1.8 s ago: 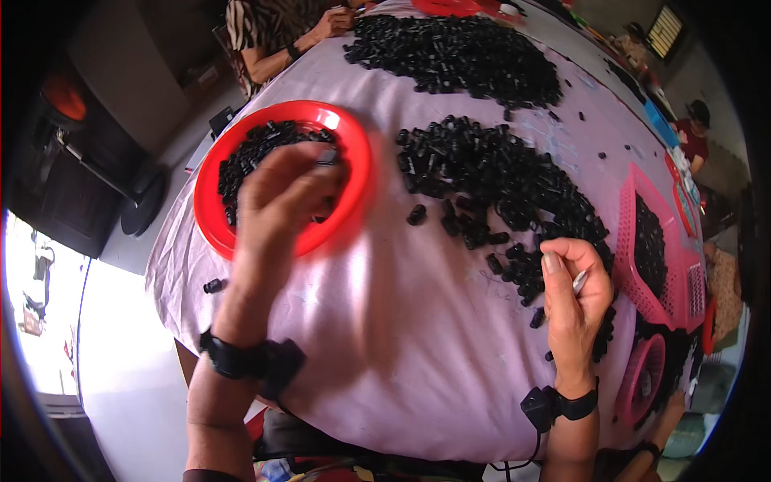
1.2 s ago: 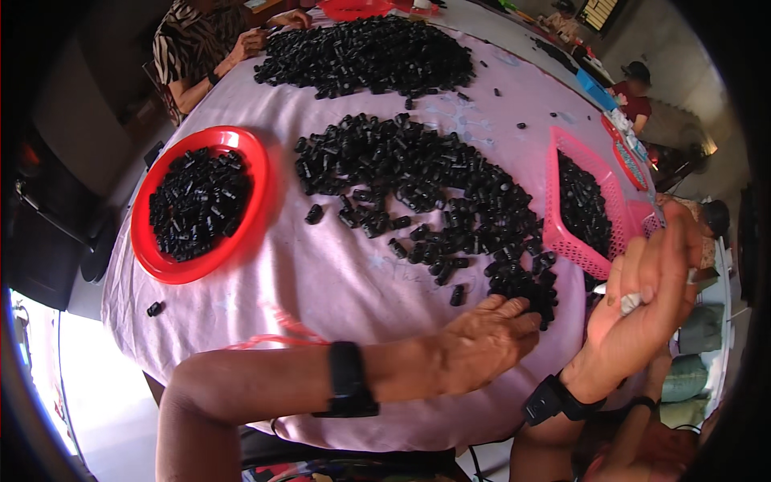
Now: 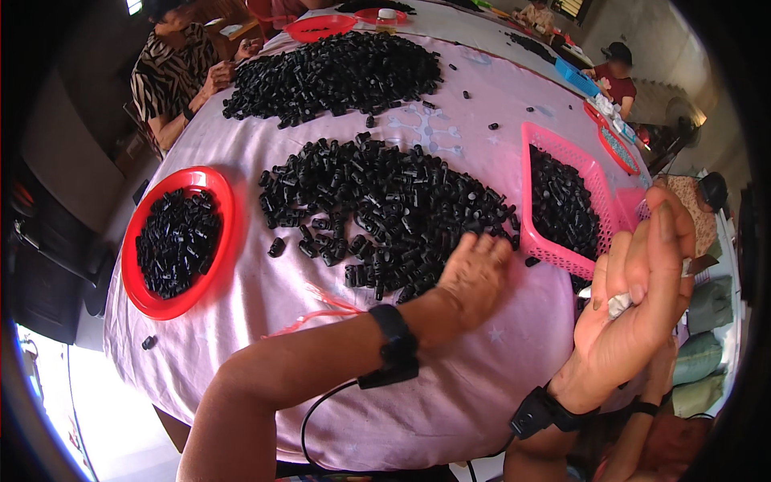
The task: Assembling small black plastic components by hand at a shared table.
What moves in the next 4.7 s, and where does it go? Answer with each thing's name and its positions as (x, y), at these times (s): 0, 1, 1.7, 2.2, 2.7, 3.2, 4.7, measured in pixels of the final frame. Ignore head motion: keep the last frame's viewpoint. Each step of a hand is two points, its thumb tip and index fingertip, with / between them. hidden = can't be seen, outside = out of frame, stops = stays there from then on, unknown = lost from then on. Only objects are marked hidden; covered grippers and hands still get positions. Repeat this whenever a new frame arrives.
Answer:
small knife with white-wrapped handle: (619, 305) (528, 242) (390, 301) (368, 298) (370, 299) (366, 301) (357, 321)
pile of black plastic parts: (392, 211) (362, 212) (364, 205) stops
left hand: (489, 282)/(497, 265) (346, 303)/(358, 266) (311, 299)/(313, 272) (308, 300)/(329, 297) (311, 311)/(331, 300) (310, 320)/(333, 306) (317, 324)/(335, 313)
right hand: (667, 215)/(646, 188) (481, 218)/(481, 227) (359, 303)/(362, 288) (329, 304)/(324, 289) (341, 308)/(327, 291) (336, 310)/(323, 296) (315, 355)/(369, 319)

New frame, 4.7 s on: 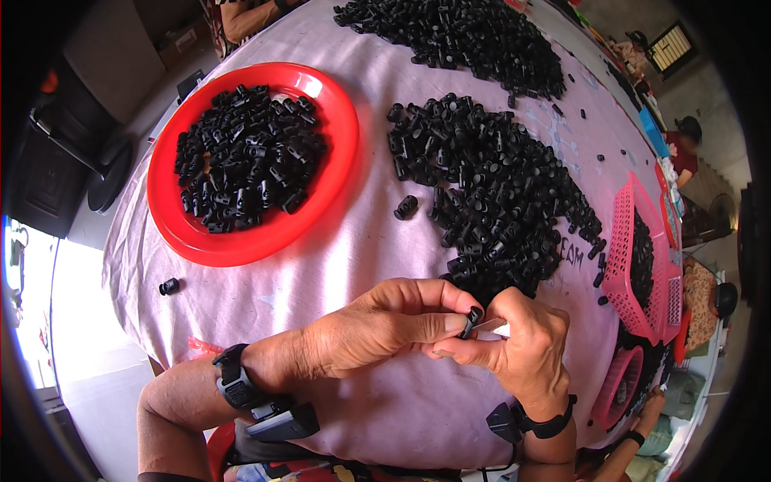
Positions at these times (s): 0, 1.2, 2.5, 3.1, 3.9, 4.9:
small knife with white-wrapped handle: (495, 328) (492, 334) (526, 347) (520, 338) (497, 330) (493, 329)
right hand: (436, 355)/(501, 326) (434, 347)/(498, 337) (473, 333)/(481, 293) (452, 343)/(500, 313) (438, 352)/(493, 324) (434, 356)/(496, 326)

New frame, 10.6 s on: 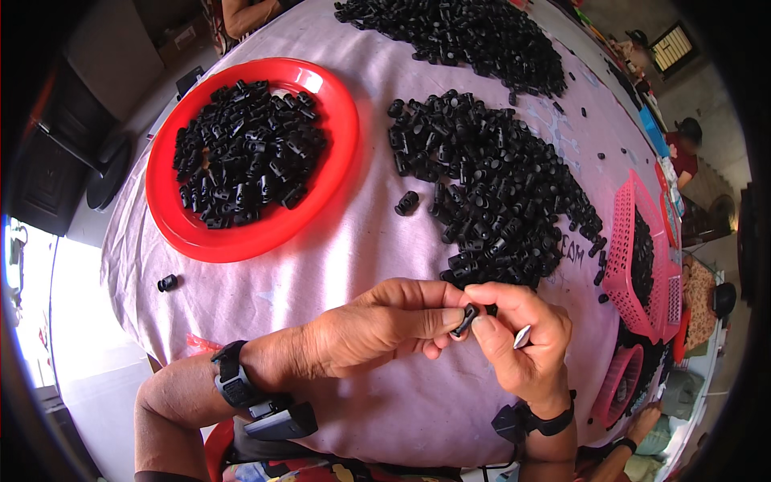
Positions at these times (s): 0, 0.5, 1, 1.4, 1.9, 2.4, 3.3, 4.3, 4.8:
small knife with white-wrapped handle: (522, 337) (525, 334) (513, 353) (508, 359) (517, 354) (493, 381) (518, 376) (514, 360) (510, 363)
small black plastic part: (465, 319) (479, 308) (472, 301) (471, 302) (464, 305) (465, 305) (464, 313) (473, 311) (472, 313)
left hand: (461, 315)/(478, 314) (455, 290)/(473, 288) (456, 294)/(475, 294) (460, 293)/(478, 295) (461, 294)/(483, 294) (459, 296)/(480, 296) (458, 298)/(486, 298) (462, 326)/(490, 303) (460, 328)/(486, 300)
right hand: (477, 317)/(478, 297) (475, 318)/(485, 293) (470, 317)/(484, 295) (460, 320)/(482, 304) (456, 328)/(487, 306) (458, 330)/(470, 312) (452, 339)/(481, 310) (463, 330)/(490, 289) (460, 332)/(488, 291)

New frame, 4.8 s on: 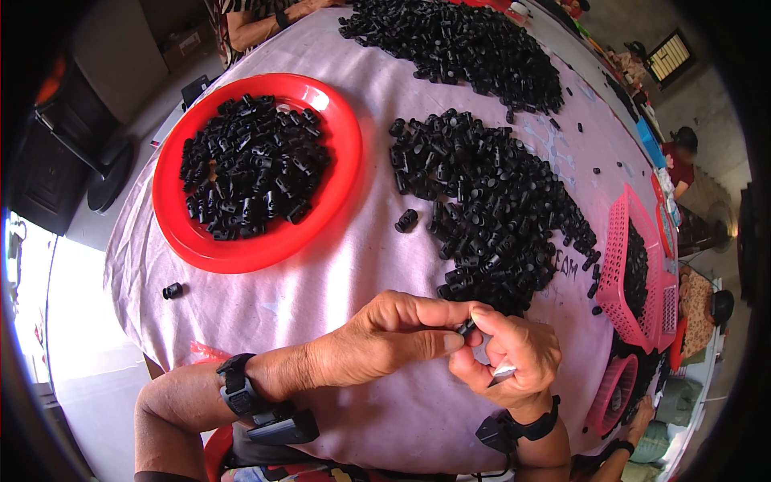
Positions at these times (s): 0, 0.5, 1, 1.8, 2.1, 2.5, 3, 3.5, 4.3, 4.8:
small knife with white-wrapped handle: (502, 375) (509, 372) (521, 348) (514, 343) (521, 342) (547, 300) (519, 318) (528, 337) stops
small black plastic part: (466, 328) (463, 336) (459, 338) (454, 332) (464, 334) (345, 189) hidden hidden hidden hidden
small black plastic part: hidden hidden hidden hidden hidden hidden (502, 325) (483, 327) stops
left hand: (455, 342)/(479, 316) (454, 323)/(480, 319) (457, 326)/(472, 323) (455, 318)/(468, 328) (465, 320)/(476, 332) (334, 204)/(349, 186) (400, 258)/(410, 231) (466, 323)/(470, 320) (453, 328)/(471, 320) (461, 329)/(468, 322)
right hand: (454, 346)/(481, 308) (457, 347)/(476, 311) (458, 342)/(470, 320) (466, 330)/(466, 317) (481, 320)/(477, 311) (523, 281)/(525, 280) (488, 327)/(502, 314) (486, 337)/(497, 322) (487, 332)/(489, 316) (482, 333)/(483, 318)

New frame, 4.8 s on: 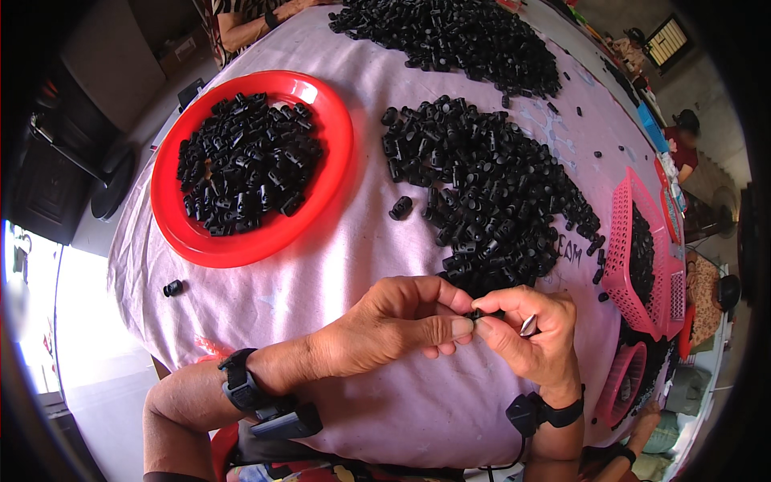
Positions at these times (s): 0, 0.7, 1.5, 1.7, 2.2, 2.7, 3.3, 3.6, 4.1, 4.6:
small knife with white-wrapped handle: (529, 325) (531, 326) (499, 332) (497, 330) stops
small black plastic part: (478, 316) (473, 320) (467, 318) (467, 323) stops
right hand: (483, 321)/(484, 306) (487, 314)/(487, 306) (442, 355)/(489, 324) (440, 352)/(491, 323) (439, 357)/(494, 324) (436, 356)/(494, 326) stops

